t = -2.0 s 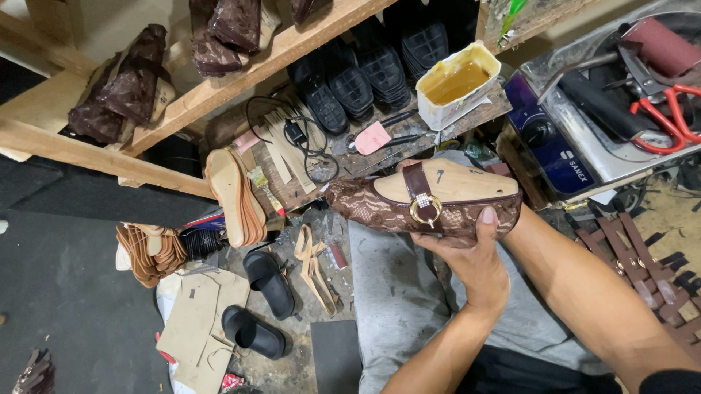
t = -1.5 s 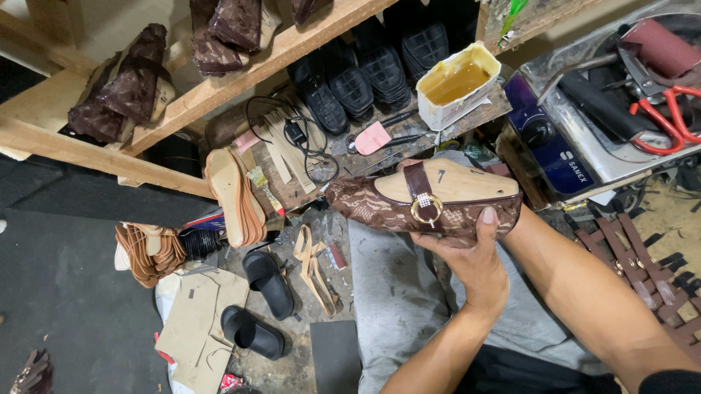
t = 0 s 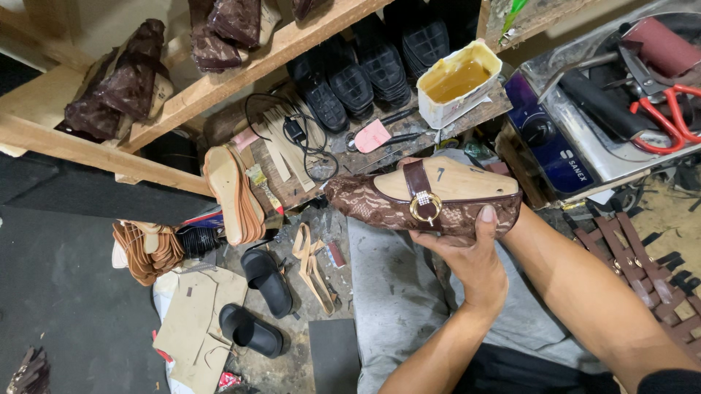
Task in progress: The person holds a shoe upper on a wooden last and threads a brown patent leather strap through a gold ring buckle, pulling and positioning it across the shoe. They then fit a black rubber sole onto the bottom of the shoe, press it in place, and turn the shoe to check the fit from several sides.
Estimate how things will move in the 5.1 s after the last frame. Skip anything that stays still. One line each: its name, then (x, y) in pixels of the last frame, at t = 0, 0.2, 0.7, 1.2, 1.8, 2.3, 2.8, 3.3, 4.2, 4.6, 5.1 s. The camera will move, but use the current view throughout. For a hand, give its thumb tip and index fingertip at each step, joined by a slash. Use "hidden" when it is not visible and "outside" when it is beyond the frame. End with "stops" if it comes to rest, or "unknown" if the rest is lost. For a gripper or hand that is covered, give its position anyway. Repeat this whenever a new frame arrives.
brown lace shoe on wooden last: (425, 199) (426, 200) (444, 203) (467, 206) (433, 197) (401, 184) (391, 183) (393, 182) (406, 192) (394, 203) (383, 211)
brown patent strap with gold buckle: (419, 190) (419, 191) (447, 200) (475, 208) (439, 220) (457, 224) (458, 219) (444, 223) (403, 233) (396, 245) (386, 260)
left hand: (486, 212)/(417, 206) (485, 216)/(420, 208) (461, 262)/(429, 207) (456, 260)/(436, 210) (455, 249)/(389, 204) (419, 246)/(353, 208) (419, 235)/(322, 212) (418, 242)/(329, 205) (393, 253)/(383, 221) (419, 259)/(387, 213) (384, 257)/(402, 199)
right hand: (423, 206)/(401, 169) (424, 206)/(403, 170) (459, 188)/(434, 162) (505, 202)/(483, 170) (469, 223)/(481, 188) (545, 235)/(571, 166) (566, 233)/(603, 157) (538, 232)/(574, 167) (454, 239)/(489, 177) (442, 255)/(481, 198) (456, 281)/(502, 202)

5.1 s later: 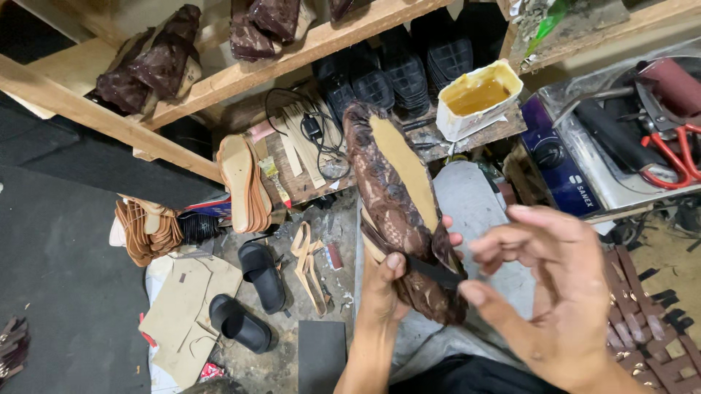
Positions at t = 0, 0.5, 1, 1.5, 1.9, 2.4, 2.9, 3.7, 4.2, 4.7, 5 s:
brown lace shoe on wooden last: (402, 211) (438, 220) (424, 217) (424, 209) (422, 202) (421, 208) (440, 215) (459, 205) (457, 190) (453, 186) (448, 190)
brown patent strap with gold buckle: (400, 259) (432, 261) (444, 256) (412, 243) (415, 242) (416, 241) (422, 228) (435, 211) (438, 207) stops
left hand: (401, 255)/(419, 203) (413, 254)/(440, 222) (383, 244)/(451, 225) (434, 249)/(418, 216) (444, 257)/(421, 220) (440, 258)/(418, 228) (436, 241)/(435, 212) (450, 257)/(451, 228) (427, 226)/(431, 202) (425, 212)/(427, 191) (419, 210)/(422, 189)
right hand: (469, 286)/(525, 214) (484, 258)/(493, 189) (504, 248)/(512, 186) (490, 275)/(493, 203) (473, 270)/(501, 188) (471, 255)/(498, 175) (470, 250)/(499, 177) (467, 252)/(496, 212) (485, 257)/(512, 208) (443, 224)/(476, 165) (458, 217)/(478, 152)

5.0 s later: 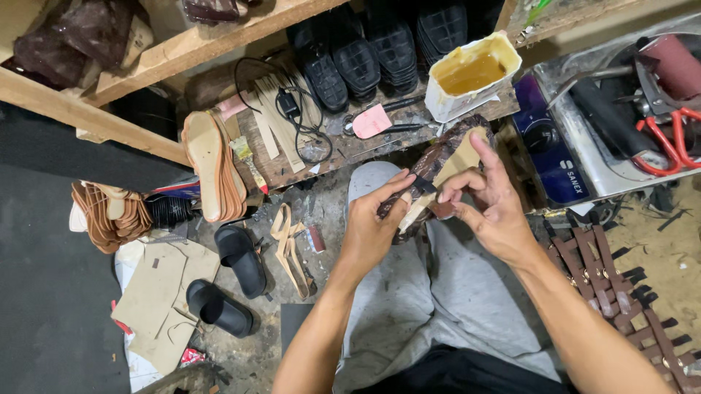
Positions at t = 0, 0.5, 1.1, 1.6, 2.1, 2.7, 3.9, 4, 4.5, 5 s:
brown lace shoe on wooden last: (438, 177) (442, 180) (429, 179) (409, 191) (377, 197) (353, 203) (415, 156) (412, 157) stops
brown patent strap with gold buckle: (425, 190) (427, 199) (422, 200) (397, 215) (362, 223) (344, 227) (435, 204) (433, 205) (435, 212) (421, 217)
red-handled scissors: (662, 123) (662, 123) (700, 106) (697, 203) (557, 159) (569, 5) (477, 308) stops
left hand: (406, 199)/(409, 176) (406, 208)/(409, 185) (401, 216)/(399, 190) (377, 234)/(385, 221) (347, 245)/(360, 237) (326, 254)/(336, 232) (409, 233)/(389, 198) (407, 235)/(388, 200) (410, 240)/(388, 204) (407, 242)/(388, 204)
right hand: (447, 207)/(472, 136) (676, 126)/outside outside (694, 194)/(677, 206) (570, 133)/(536, 168) outside/(571, 11) (510, 330)/(463, 344) (509, 331)/(462, 342) (510, 324)/(476, 355) (504, 314)/(483, 350)

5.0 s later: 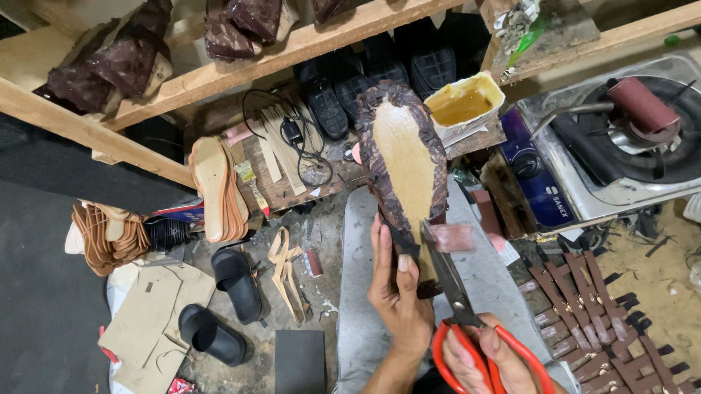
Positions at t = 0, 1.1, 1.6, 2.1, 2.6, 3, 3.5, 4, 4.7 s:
brown lace shoe on wooden last: (405, 183) (413, 206) (429, 218) stops
brown patent strap with gold buckle: (416, 238) (397, 227) (415, 228) (408, 228) stops
red-handled scissors: (467, 325) (481, 362) stops
left hand: (404, 260)/(386, 225) (372, 240)/(382, 206) (391, 229)/(405, 205) (393, 231)/(399, 204) (393, 233)/(401, 207) (394, 232)/(403, 208) (394, 234)/(402, 209) (389, 232)/(400, 206) (388, 227)/(402, 205)
right hand: (496, 329)/(479, 368) (500, 389)/(493, 355) (461, 267)/(456, 241) (422, 230)/(414, 196) (425, 226)/(429, 178) (429, 230)/(439, 186) (429, 231)/(444, 188) (423, 231)/(437, 190) (413, 247)/(424, 161)

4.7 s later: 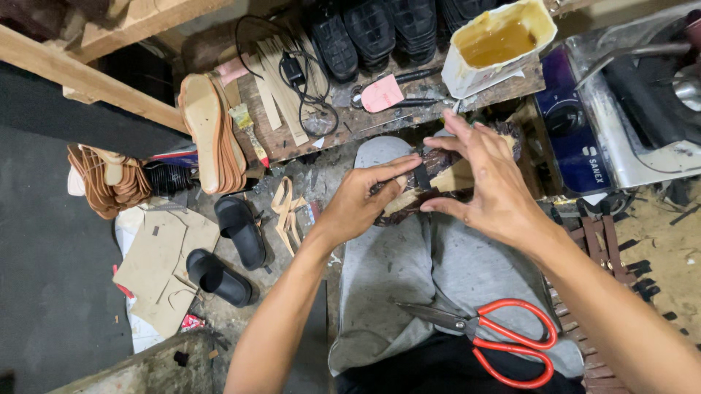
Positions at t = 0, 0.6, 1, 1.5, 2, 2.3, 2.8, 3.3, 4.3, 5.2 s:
brown lace shoe on wooden last: (446, 175) (437, 173) (440, 171) (438, 174) (441, 171) (445, 174) (474, 159) (459, 161) (409, 193) (442, 175)
brown patent strap with gold buckle: (424, 182) (419, 176) (419, 178) (420, 180) (420, 177) (425, 186) (451, 207) (452, 214) (423, 220) (439, 157)
left hand: (400, 185)/(418, 160) (398, 180)/(416, 157) (404, 183)/(418, 161) (403, 186)/(419, 158) (400, 186)/(415, 158) (402, 184)/(410, 157) (425, 235)/(416, 190) (422, 246)/(410, 197) (317, 180)/(424, 145) (357, 195)/(366, 176)
right hand: (426, 208)/(451, 108) (421, 202)/(390, 100) (429, 193)/(424, 150) (433, 203)/(426, 166) (437, 215)/(407, 168) (454, 202)/(474, 140) (460, 221)/(499, 148) (514, 195)/(467, 167) (424, 298)/(557, 205) (552, 160)/(559, 103)

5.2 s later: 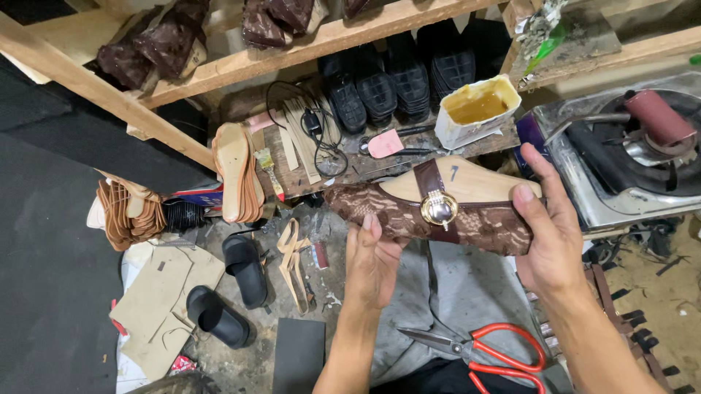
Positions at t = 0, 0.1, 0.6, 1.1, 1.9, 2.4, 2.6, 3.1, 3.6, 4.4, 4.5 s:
brown lace shoe on wooden last: (436, 206) (434, 204) (405, 208) (402, 210) (407, 205) (432, 200) (428, 199) (411, 198) (419, 204) (417, 201) (453, 210)
brown patent strap with gold buckle: (433, 192) (429, 190) (435, 218) (431, 223) (437, 217) (422, 185) (417, 187) (397, 188) (406, 194) hidden hidden
left hand: (365, 221)/(372, 208) (365, 220)/(372, 204) (368, 209)/(343, 182) (370, 206)/(341, 181) (433, 223)/(388, 185) (365, 225)/(346, 183) (365, 232)/(345, 186) (354, 240)/(332, 201) (360, 242)/(338, 202) (424, 239)/(396, 179) (438, 251)/(431, 193)
right hand: (521, 193)/(524, 152) (519, 191)/(522, 150) (497, 201)/(458, 192) (487, 223)/(440, 221) (490, 235)/(455, 237) (522, 184)/(545, 126) (517, 180)/(531, 126) (542, 159)/(509, 127) (526, 171)/(515, 132) (509, 207)/(546, 168) (510, 204)/(550, 166)

